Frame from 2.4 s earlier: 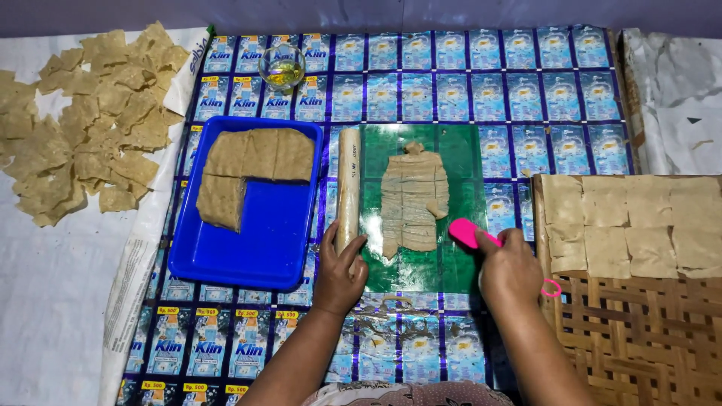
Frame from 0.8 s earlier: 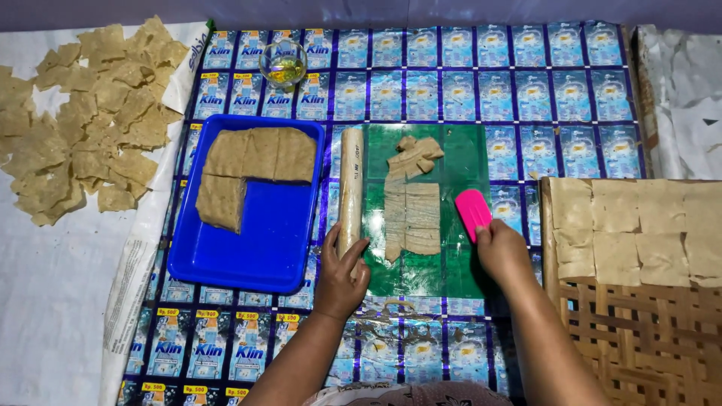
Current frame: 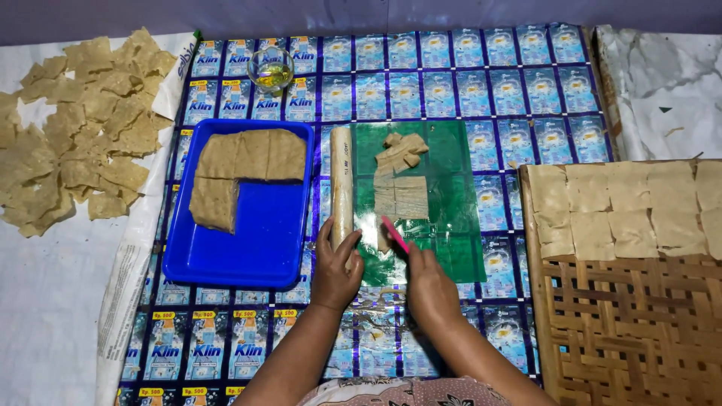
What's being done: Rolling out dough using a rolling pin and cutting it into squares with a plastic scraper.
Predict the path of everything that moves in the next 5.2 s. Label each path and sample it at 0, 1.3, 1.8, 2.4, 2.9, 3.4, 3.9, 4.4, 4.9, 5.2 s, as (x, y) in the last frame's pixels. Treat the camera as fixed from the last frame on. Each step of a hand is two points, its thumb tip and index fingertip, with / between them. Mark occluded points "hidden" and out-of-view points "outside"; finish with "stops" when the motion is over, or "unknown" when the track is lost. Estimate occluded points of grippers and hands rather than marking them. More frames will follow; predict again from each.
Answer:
pink plastic scraper: (400, 241) (437, 196) (444, 208) (472, 213) (472, 220) stops
cut square of dough: (411, 197) (411, 197) (398, 196) (424, 203) (491, 257) (712, 310) outside outside outside outside
left hand: (355, 252)/(361, 231) (383, 191)/(393, 194) (384, 185)/(393, 197) (426, 215)/(429, 206) (481, 246)/(481, 238) (519, 290)/(519, 253) (493, 298)/(491, 264) stops
right hand: (419, 275)/(414, 241) (444, 200)/(448, 202) (460, 228)/(455, 205) (481, 228)/(482, 216) (558, 248)/(515, 244) outside outside outside outside outside

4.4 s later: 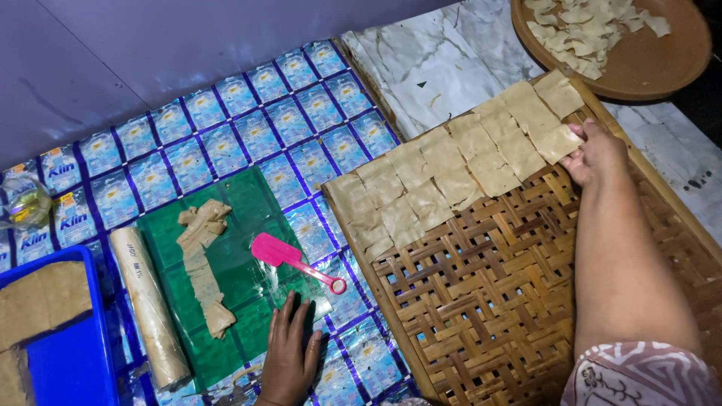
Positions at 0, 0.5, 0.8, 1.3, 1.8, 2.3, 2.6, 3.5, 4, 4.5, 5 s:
pink plastic scraper: (293, 259) (293, 259) (293, 259) (293, 259) (293, 259) (293, 259) (293, 259) (293, 259) (293, 259) (298, 246) (275, 306)
cut square of dough: (556, 142) (549, 125) (557, 137) (559, 141) (558, 142) (556, 142) (546, 146) (546, 146) (546, 146) (546, 146) hidden
left hand: (321, 333)/(308, 302) (322, 333)/(309, 302) (323, 332)/(310, 302) (323, 333)/(309, 302) (322, 333)/(310, 302) (322, 333)/(310, 302) (321, 334)/(309, 303) (317, 333)/(309, 304) (315, 334)/(306, 305) (244, 344)/(236, 321) (193, 363)/(189, 335)
right hand: (597, 123)/(576, 130) (591, 105)/(574, 113) (592, 117)/(577, 123) (586, 112)/(570, 123) (586, 121)/(573, 125) (579, 129)/(570, 124) (593, 156)/(587, 150) (565, 164)/(564, 166) (517, 197)/(514, 192) (313, 269)/(300, 251) (277, 316)/(267, 310)

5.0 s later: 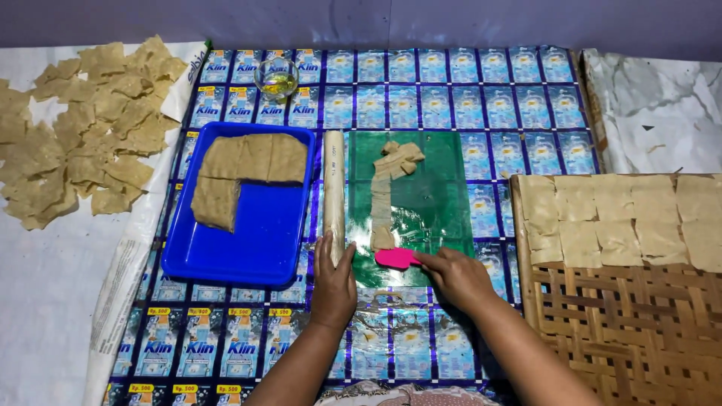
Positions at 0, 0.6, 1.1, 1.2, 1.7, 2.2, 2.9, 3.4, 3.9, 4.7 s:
pink plastic scraper: (415, 259) (426, 192) (448, 150) (424, 146) (436, 173) (412, 155) (405, 170) (419, 161) (414, 166) (413, 243)
rolling pin: (334, 196) (334, 196) (334, 196) (334, 196) (334, 196) (334, 196) (334, 196) (334, 196) (331, 195) (394, 189)
thin sheet of dough: (385, 189) (393, 161) (397, 167) (397, 167) (394, 166) (397, 169) (394, 158) (395, 161) (398, 152) (398, 152)
left hand: (347, 267)/(356, 244) (343, 271)/(352, 244) (343, 274)/(352, 246) (343, 277)/(352, 247) (342, 275)/(352, 246) (342, 276)/(350, 246) (341, 274)/(348, 244) (345, 271)/(346, 246) (342, 240)/(314, 208) (368, 209)/(379, 179)
right hand: (427, 267)/(417, 258) (434, 198)/(431, 195) (454, 153)/(451, 149) (436, 149)/(430, 146) (459, 179)/(440, 171) (422, 169)/(412, 155) (416, 184)/(415, 176) (431, 179)/(423, 164) (429, 184)/(414, 175) (425, 170)/(440, 177)

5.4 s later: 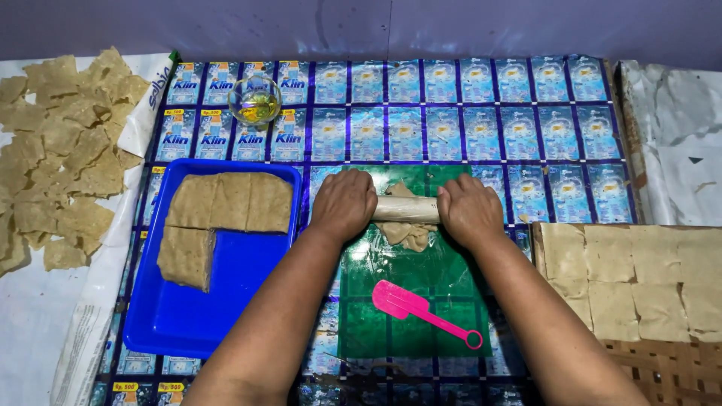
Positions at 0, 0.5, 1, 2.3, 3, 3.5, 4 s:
pink plastic scraper: (423, 311) (423, 311) (423, 311) (423, 311) (423, 311) (403, 311) (393, 326)
rolling pin: (404, 209) (411, 239) (406, 205) (409, 238) (404, 225) (413, 230) (407, 235)
left hand: (377, 189)/(367, 189) (379, 247)/(376, 214) (371, 179)/(362, 150) (379, 247)/(375, 214) (377, 218)/(374, 188) (371, 232)/(373, 211) (373, 212)/(369, 190)
right hand: (440, 193)/(451, 196) (438, 251)/(458, 216) (432, 166)/(444, 140) (435, 249)/(456, 213) (433, 213)/(440, 185) (404, 322)/(407, 308) (433, 210)/(447, 186)

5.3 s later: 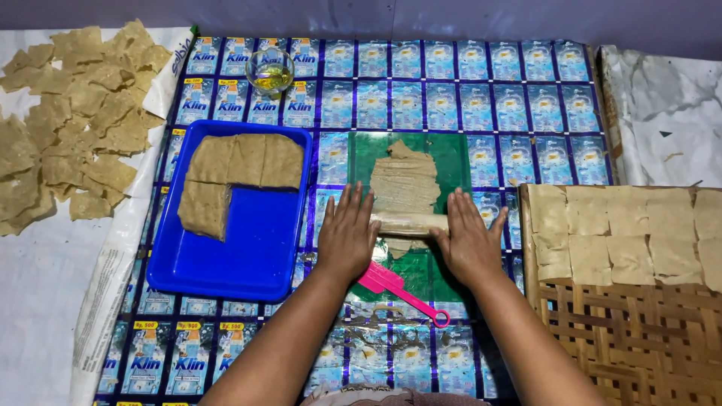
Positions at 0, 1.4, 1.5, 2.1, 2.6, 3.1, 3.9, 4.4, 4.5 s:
rolling pin: (407, 224) (403, 233) (403, 237) (409, 232) (376, 188) (358, 190) (342, 184) (341, 197) (341, 197)
left hand: (378, 221)/(371, 193) (371, 241)/(367, 209) (370, 254)/(365, 221) (374, 247)/(366, 214) (362, 232)/(342, 218) (350, 228)/(338, 223) (349, 239)/(324, 212) (349, 255)/(336, 224) (349, 256)/(337, 225)
right hand: (431, 229)/(451, 197) (430, 241)/(449, 207) (430, 254)/(449, 219) (513, 223)/(502, 209) (434, 244)/(435, 253) (370, 227)/(390, 193) (405, 288)/(413, 278) (408, 309)/(414, 307) (417, 304)/(421, 304)

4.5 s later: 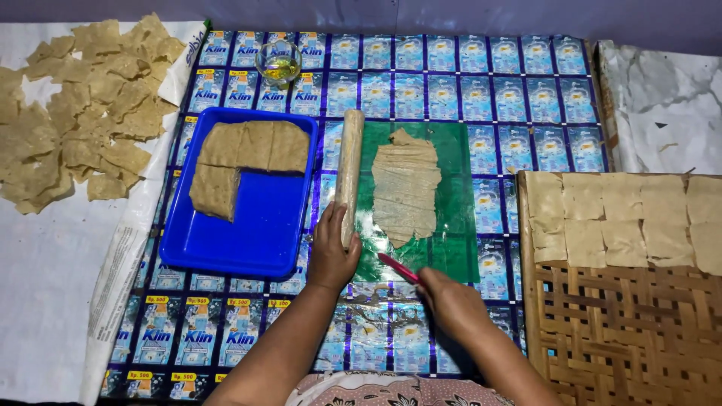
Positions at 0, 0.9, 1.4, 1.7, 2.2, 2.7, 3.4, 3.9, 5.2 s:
pink plastic scraper: (411, 276) (491, 246) (492, 231) (492, 231) (492, 231) (492, 231) (492, 231) (492, 231) hidden
rolling pin: (349, 180) (367, 187) (396, 213) (400, 192) (402, 171) (400, 198) (402, 208) (397, 226) (406, 169)
left hand: (354, 238)/(343, 206) (349, 242)/(335, 211) (364, 224)/(363, 203) (379, 175)/(370, 153) (377, 137)/(366, 106) (373, 198)/(373, 173) (373, 182)/(367, 160) (368, 225)/(368, 200) (382, 137)/(367, 116)
right hand: (420, 285)/(424, 285) (493, 258)/(508, 256) (426, 226)/(441, 193) (423, 179)/(437, 151) (423, 132)/(445, 106) (419, 207)/(441, 173) (433, 178)/(441, 159) (426, 228)/(440, 195) (437, 131)/(452, 111)

